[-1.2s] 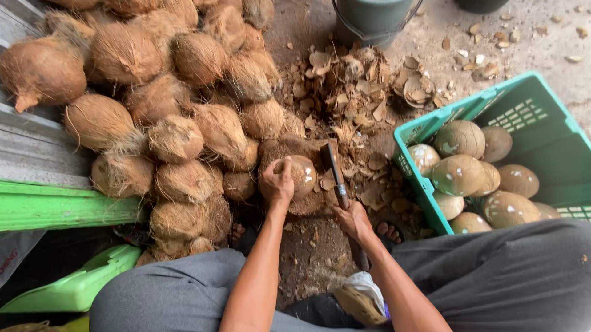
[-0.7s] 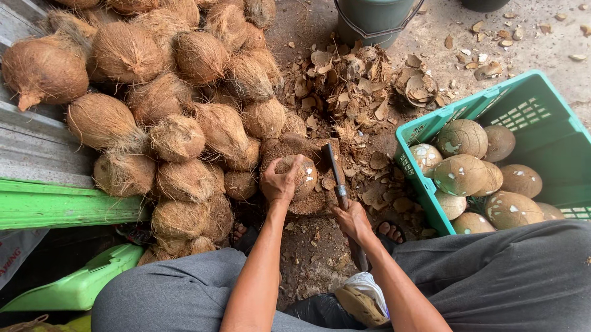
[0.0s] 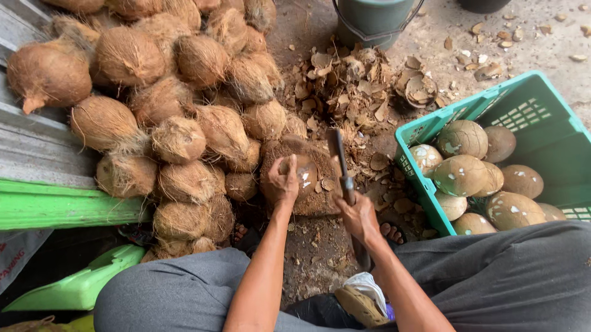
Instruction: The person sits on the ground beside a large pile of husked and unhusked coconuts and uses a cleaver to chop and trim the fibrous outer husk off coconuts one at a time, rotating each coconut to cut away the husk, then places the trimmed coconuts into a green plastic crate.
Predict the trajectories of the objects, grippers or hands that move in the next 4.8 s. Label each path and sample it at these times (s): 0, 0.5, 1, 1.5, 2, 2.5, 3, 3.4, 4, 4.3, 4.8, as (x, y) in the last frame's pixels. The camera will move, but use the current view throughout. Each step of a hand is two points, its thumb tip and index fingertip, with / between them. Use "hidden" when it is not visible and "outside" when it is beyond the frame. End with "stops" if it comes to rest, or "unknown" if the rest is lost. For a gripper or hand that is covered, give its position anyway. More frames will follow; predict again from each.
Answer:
brown coconut with white chipped patches: (298, 177) (300, 176) (300, 177) (299, 176) (299, 176) (301, 179) (307, 177) (318, 174) (315, 176) (315, 176) (303, 175)
long-handled cleaver: (347, 183) (342, 185) (341, 187) (335, 190) (334, 193) (343, 194) (347, 189) (348, 171) (333, 168) (327, 167) (322, 170)
left hand: (292, 158)/(287, 161) (295, 159)/(285, 159) (295, 159)/(285, 159) (293, 160)/(284, 162) (295, 164)/(284, 167) (296, 163)/(288, 167) (295, 163)/(289, 168) (304, 162)/(304, 167) (301, 161)/(282, 153) (163, 204)/(105, 248) (304, 156)/(292, 154)
right hand: (336, 199)/(342, 208) (330, 197)/(337, 211) (333, 203)/(338, 211) (331, 208)/(335, 216) (331, 209)/(331, 208) (336, 207)/(343, 217) (338, 202)/(346, 211) (341, 182)/(344, 188) (331, 177)/(332, 166) (322, 176)/(326, 163) (318, 182)/(322, 164)

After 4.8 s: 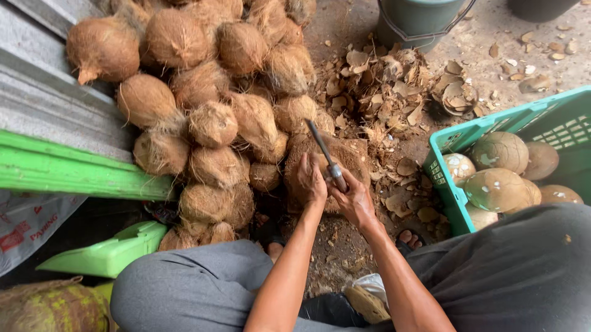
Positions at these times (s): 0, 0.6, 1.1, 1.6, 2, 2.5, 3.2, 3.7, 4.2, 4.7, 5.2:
brown coconut with white chipped patches: (312, 175) (310, 171) (310, 170) (307, 167) (300, 170) (300, 169) (292, 176) (286, 184) (280, 188) (253, 197) (243, 213)
long-handled cleaver: (334, 171) (354, 191) (355, 187) (353, 185) (339, 190) (357, 182) (325, 200) (327, 204) (317, 210) (305, 225) (293, 228)
left hand: (315, 153)/(302, 150) (304, 147)/(300, 163) (302, 146)/(298, 165) (297, 147)/(295, 158) (302, 149)/(293, 161) (292, 150)/(285, 151) (285, 158)/(282, 167) (278, 165)/(277, 170) (281, 172)/(271, 168) (237, 178)/(246, 173) (248, 203)/(245, 188)
right hand: (328, 184)/(335, 165) (343, 202)/(349, 214) (342, 203)/(348, 216) (338, 200)/(342, 212) (333, 210)/(341, 224) (338, 198)/(340, 213) (315, 211)/(325, 229) (313, 216)/(315, 227) (307, 228)/(312, 239) (299, 239)/(308, 248) (282, 247)/(291, 260)

